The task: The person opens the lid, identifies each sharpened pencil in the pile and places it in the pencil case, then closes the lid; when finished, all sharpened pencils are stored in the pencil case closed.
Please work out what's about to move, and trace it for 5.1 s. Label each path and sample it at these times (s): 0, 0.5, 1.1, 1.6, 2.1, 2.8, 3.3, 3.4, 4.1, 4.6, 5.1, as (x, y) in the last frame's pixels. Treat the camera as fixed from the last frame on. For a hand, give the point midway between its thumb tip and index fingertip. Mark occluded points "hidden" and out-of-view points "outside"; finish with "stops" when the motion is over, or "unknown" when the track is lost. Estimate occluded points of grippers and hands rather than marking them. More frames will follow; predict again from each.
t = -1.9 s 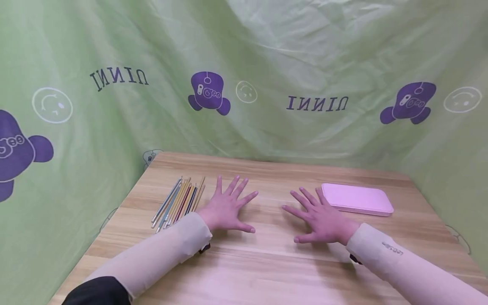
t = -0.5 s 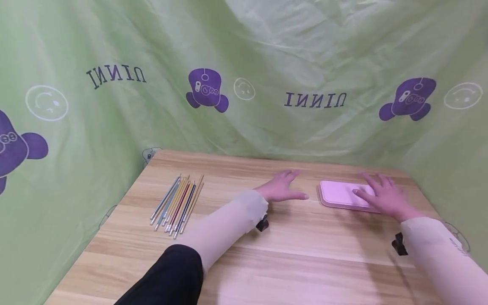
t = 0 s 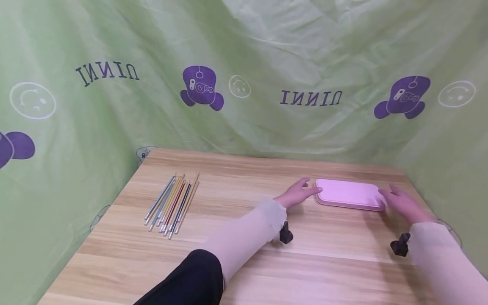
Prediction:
pink pencil case: (350, 194) (333, 196) (293, 201) (273, 204) (268, 207) (265, 206) (261, 204) (260, 204) (261, 204) (262, 202) (259, 200)
left hand: (318, 185) (311, 195) (266, 199) (245, 204) (244, 204) (246, 202) (245, 200) (246, 200) (243, 202) (237, 202) (235, 211)

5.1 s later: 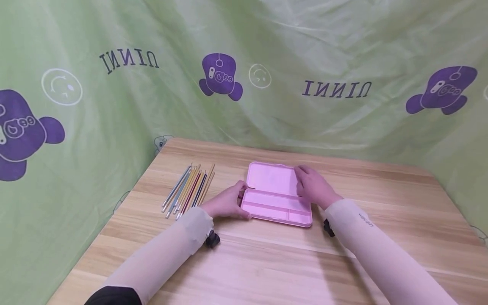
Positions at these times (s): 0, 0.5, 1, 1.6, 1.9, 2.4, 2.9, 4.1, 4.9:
pink pencil case: (275, 195) (269, 191) stops
light blue pencil: (176, 186) (176, 186) (176, 186) (176, 186) (176, 186) (176, 186) hidden (177, 186) (180, 176)
left hand: (251, 205) (246, 202) (245, 202) (242, 202) (242, 201) (242, 201) (204, 176) (176, 183) (182, 173)
right hand: (298, 175) (294, 182) (296, 204) stops

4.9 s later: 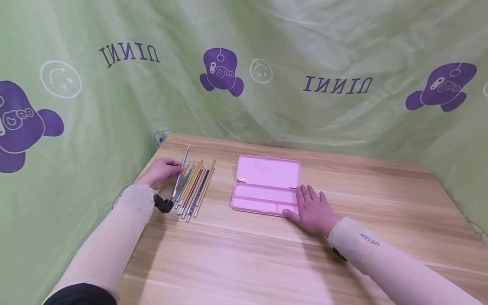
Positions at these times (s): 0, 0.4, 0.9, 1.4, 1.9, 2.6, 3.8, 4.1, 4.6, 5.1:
light blue pencil: (181, 172) (213, 167) (255, 180) (267, 189) (266, 193) (264, 197) stops
left hand: (183, 169) (215, 164) (256, 183) (267, 192) (267, 194) (261, 183) (169, 165) (170, 172) (176, 179) (176, 169)

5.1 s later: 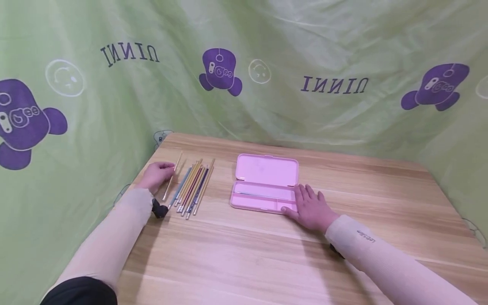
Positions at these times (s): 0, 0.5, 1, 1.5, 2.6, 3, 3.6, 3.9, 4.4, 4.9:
yellow pencil: (172, 176) (198, 164) (230, 172) (255, 182) (265, 193) stops
left hand: (175, 168) (199, 157) (233, 167) (260, 181) (268, 191) (263, 182) (226, 169) (203, 164) (176, 172) (183, 180)

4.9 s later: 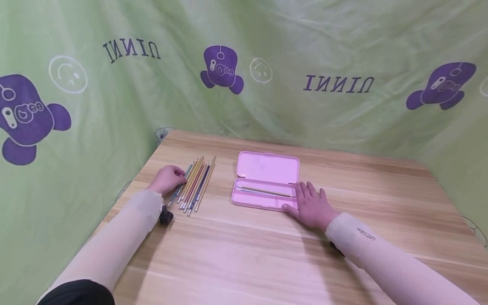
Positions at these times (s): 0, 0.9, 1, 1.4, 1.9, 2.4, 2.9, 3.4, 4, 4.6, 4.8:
light blue pencil: (181, 183) (187, 173) (191, 169) (217, 165) (245, 172) (266, 177) (270, 185) (266, 188) stops
left hand: (183, 178) (190, 167) (195, 164) (220, 159) (252, 169) (273, 177) (271, 186) (271, 190) (270, 190) (245, 172) (223, 161)

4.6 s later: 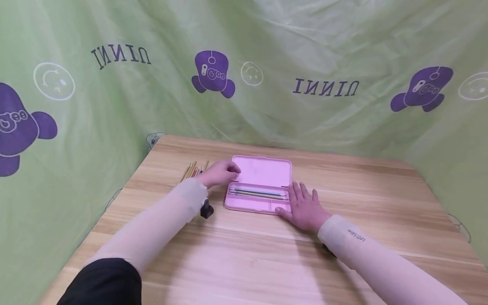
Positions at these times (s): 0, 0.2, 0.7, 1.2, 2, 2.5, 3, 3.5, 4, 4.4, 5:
yellow pencil: (179, 183) (179, 183) (179, 183) (179, 183) (180, 183) (179, 184) (179, 174) (206, 166) (230, 166) (247, 180) (260, 188)
left hand: (238, 176) (215, 165) (178, 162) (176, 173) (180, 179) (180, 181) (180, 171) (207, 161) (233, 162) (252, 176) (266, 188)

